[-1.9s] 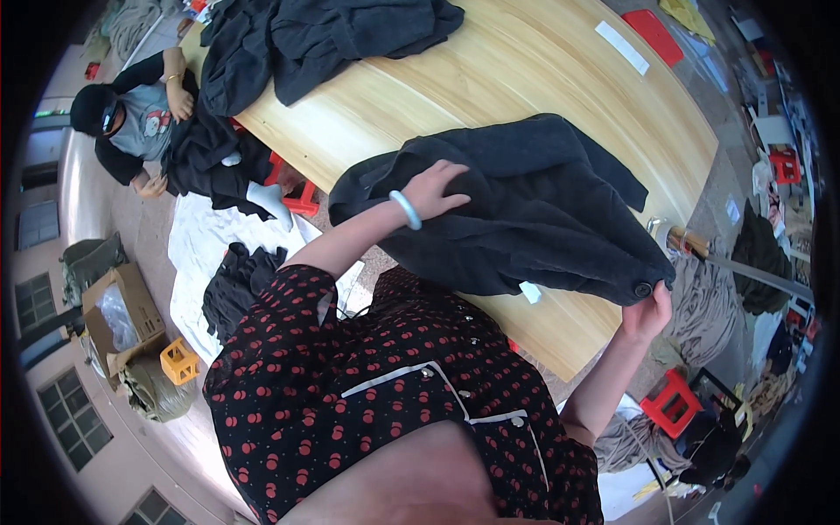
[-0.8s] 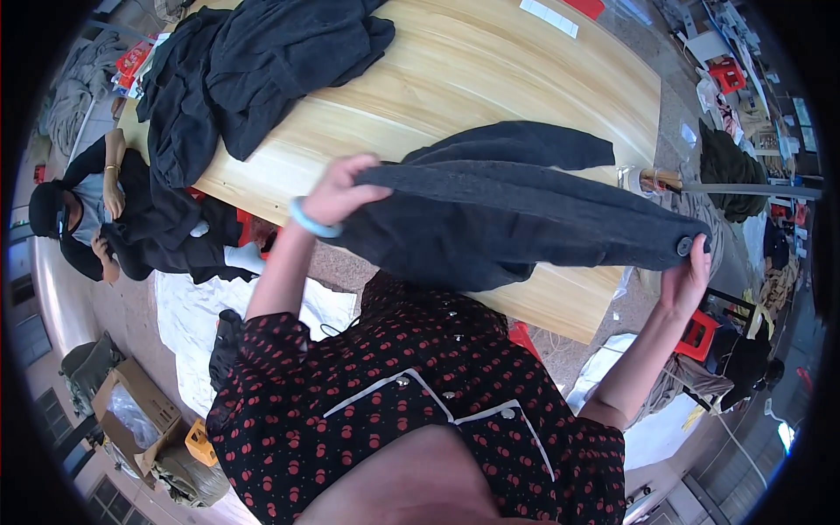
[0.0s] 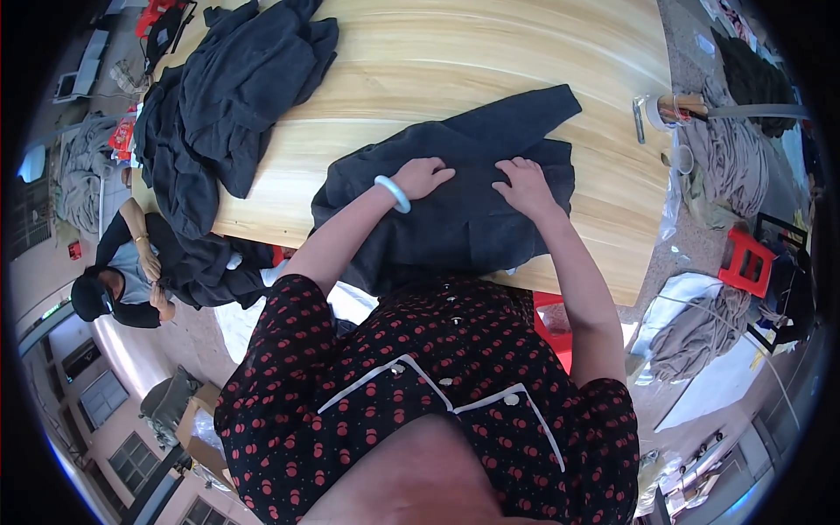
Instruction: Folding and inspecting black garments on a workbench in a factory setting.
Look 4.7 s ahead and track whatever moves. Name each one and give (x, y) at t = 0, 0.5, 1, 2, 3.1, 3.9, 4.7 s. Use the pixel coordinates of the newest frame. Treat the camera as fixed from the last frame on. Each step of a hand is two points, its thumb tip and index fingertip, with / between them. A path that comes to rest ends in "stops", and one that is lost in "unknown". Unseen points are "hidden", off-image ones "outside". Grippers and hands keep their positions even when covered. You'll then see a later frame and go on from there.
black buttoned cardigan: (453, 210) (449, 213) (454, 216) (456, 223) (439, 214) (434, 213) (446, 214)
left hand: (454, 173)/(442, 168) (500, 187)/(492, 175) (504, 177)/(498, 179) (502, 191)/(501, 184) (443, 205)/(445, 191) (442, 174)/(435, 178) (438, 195)/(436, 188)
right hand: (502, 182)/(500, 165) (509, 201)/(505, 196) (515, 189)/(517, 178) (518, 187)/(518, 182) (468, 209)/(468, 208) (454, 190)/(454, 180) (462, 193)/(462, 192)

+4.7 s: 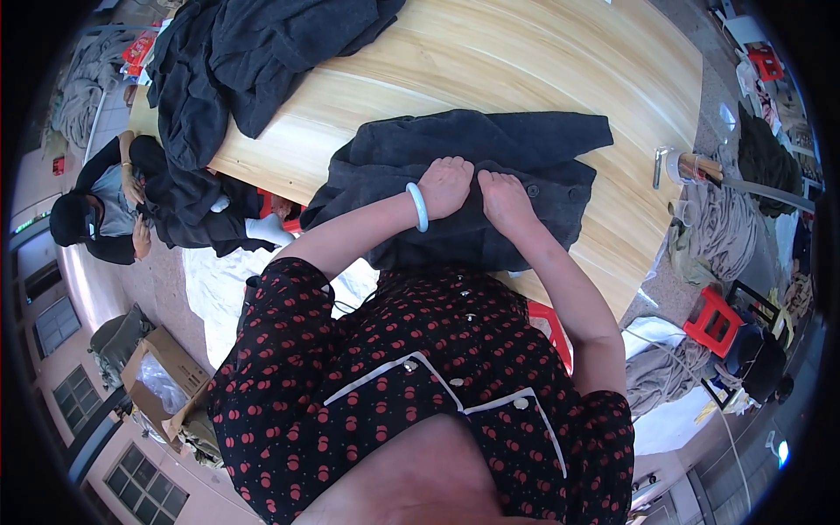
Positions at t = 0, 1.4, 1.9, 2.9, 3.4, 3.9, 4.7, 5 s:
black buttoned cardigan: (466, 203) (459, 181) (458, 169) (460, 158) (454, 167) (456, 181) (458, 204) (332, 280)
left hand: (463, 184)/(463, 176) (431, 173)/(414, 163) (412, 182)/(406, 167) (419, 190)/(408, 179) (418, 192)/(417, 177) (419, 201)/(423, 198) (384, 269)/(379, 252) (248, 406)/(237, 396)
right hand: (487, 188)/(488, 187) (446, 209)/(446, 200) (433, 197)/(434, 192) (430, 184)/(435, 182) (436, 187)/(440, 187) (441, 194)/(435, 188) (448, 257)/(421, 230) (421, 244)/(400, 217)

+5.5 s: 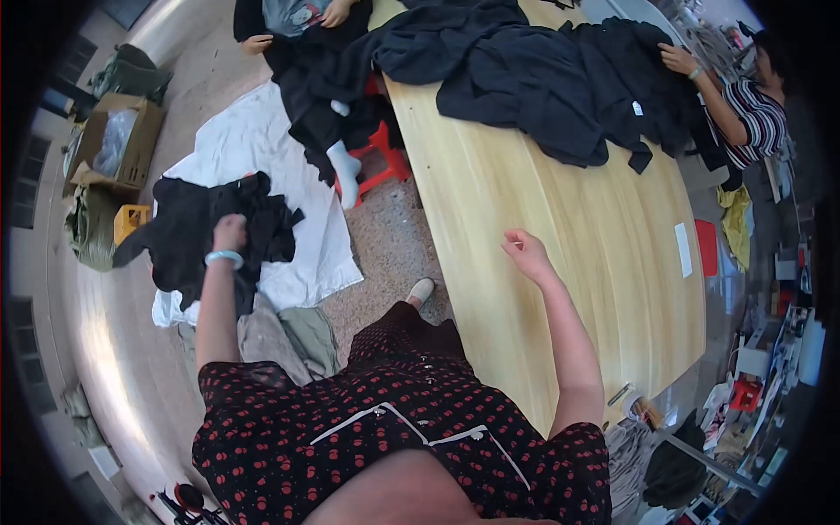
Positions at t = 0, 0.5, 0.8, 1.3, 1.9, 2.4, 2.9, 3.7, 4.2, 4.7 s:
black buttoned cardigan: (532, 94) (530, 82) (526, 70) (550, 89) (516, 151) (514, 160) (610, 151) (647, 300) (628, 314) (654, 319)
left hand: (241, 218)/(242, 223) (362, 297)/(356, 294) (396, 199)/(393, 197) (546, 129)/(531, 140) (450, 268)/(463, 258) (449, 250)/(449, 244) (562, 9)/(568, 9) (611, 189)/(619, 168) (638, 96)/(642, 103) (666, 194)/(684, 201)
right hand: (503, 244)/(506, 235) (529, 103)/(550, 100) (570, 112)/(565, 109) (561, 257)/(558, 251) (524, 179)/(513, 166) (593, 151)/(593, 141) (737, 206)/(743, 207) (734, 336)/(736, 325) (672, 392)/(669, 391) (548, 384)/(544, 370)

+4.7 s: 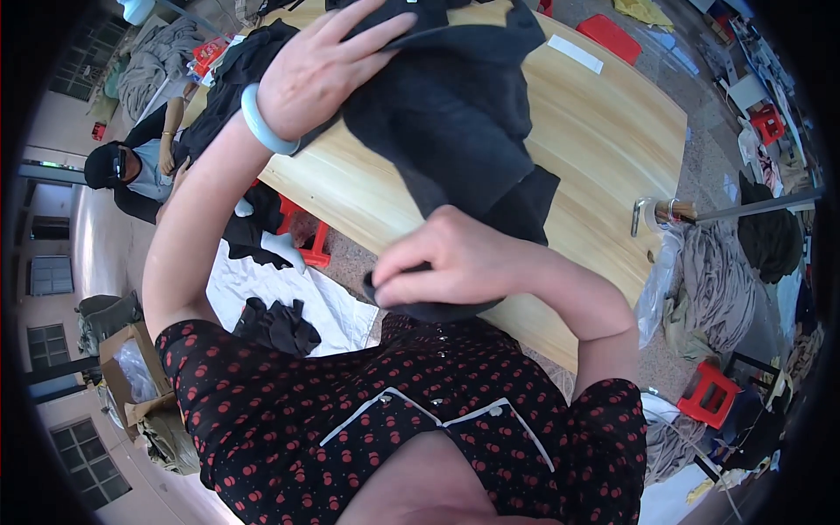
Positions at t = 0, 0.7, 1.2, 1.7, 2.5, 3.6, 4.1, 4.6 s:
black buttoned cardigan: (459, 144) (415, 192) (394, 152) (423, 176) (419, 173) (423, 179) (425, 178) (431, 181)
left hand: (354, 61)/(382, 41) (301, 156)/(306, 145) (283, 94)/(274, 89) (421, 248)/(437, 218) (443, 212)/(432, 227) (478, 190)/(475, 183) (472, 185)/(476, 182) (475, 183)/(476, 180)
right hand: (392, 296)/(389, 285) (485, 113)/(483, 105) (566, 70)/(555, 53) (522, 256)/(523, 250) (454, 248)/(482, 208) (511, 232)/(513, 226) (510, 239)/(505, 237) (517, 257)/(513, 257)

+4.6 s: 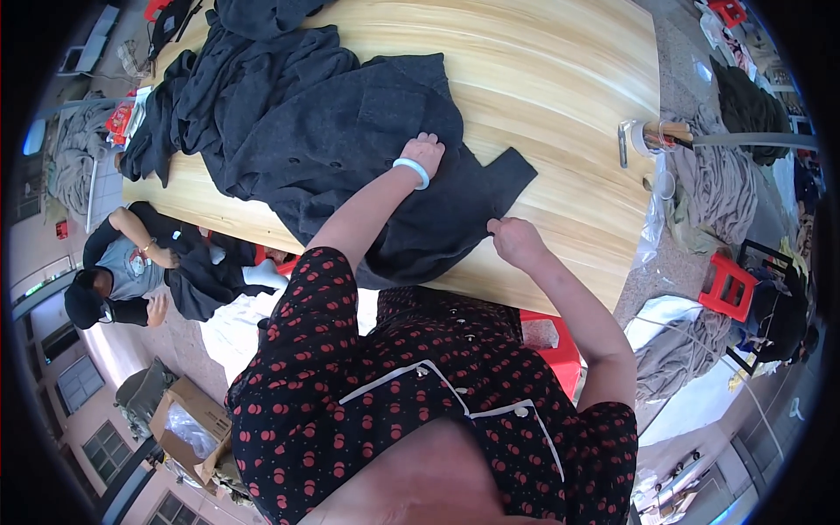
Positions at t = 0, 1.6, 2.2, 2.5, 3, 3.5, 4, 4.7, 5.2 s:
black buttoned cardigan: (387, 164) (366, 183) (371, 187) (371, 187) (372, 197) (414, 197) (415, 194) (419, 224) (415, 234)
left hand: (435, 155)/(436, 150) (501, 185)/(486, 171) (496, 186)/(492, 182) (490, 181)/(494, 177) (447, 211)/(440, 198) (370, 210)/(370, 202) (353, 191)/(353, 184) (332, 196)/(326, 206) (453, 181)/(447, 166)
right hand: (502, 233)/(498, 233) (517, 181)/(515, 168) (518, 180)/(514, 172) (512, 174)/(503, 174) (527, 151)/(515, 140) (595, 80)/(578, 66) (616, 115)/(605, 105) (565, 168)/(564, 166) (484, 196)/(486, 187)

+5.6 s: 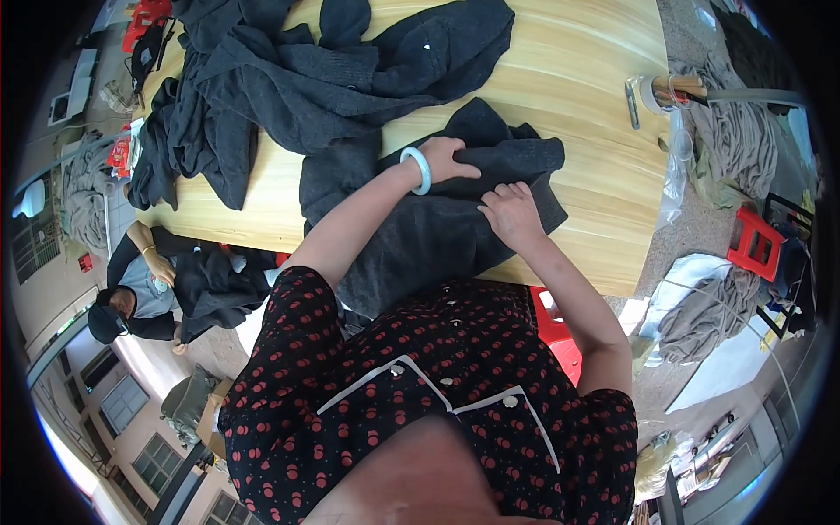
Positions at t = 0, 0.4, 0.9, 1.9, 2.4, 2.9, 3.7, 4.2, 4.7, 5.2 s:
black buttoned cardigan: (427, 223) (428, 224) (430, 223) (428, 210) (429, 212) (426, 229) (415, 226) (419, 232) (413, 235) (412, 236)
left hand: (476, 172)/(460, 159) (476, 169)/(470, 156) (486, 165)/(486, 169) (488, 192)/(476, 180) (490, 195)/(480, 185) (491, 199)/(486, 193) (425, 191)/(420, 187) (432, 223)/(439, 191) (418, 219)/(417, 208) (421, 203)/(423, 205)
right hand: (487, 209)/(490, 201) (494, 202)/(497, 196) (496, 188)/(493, 175) (499, 190)/(506, 185) (503, 193)/(508, 192) (504, 191)/(503, 183) (444, 223)/(447, 208) (447, 230)/(449, 226) (448, 220)/(441, 214) (433, 224)/(428, 218)

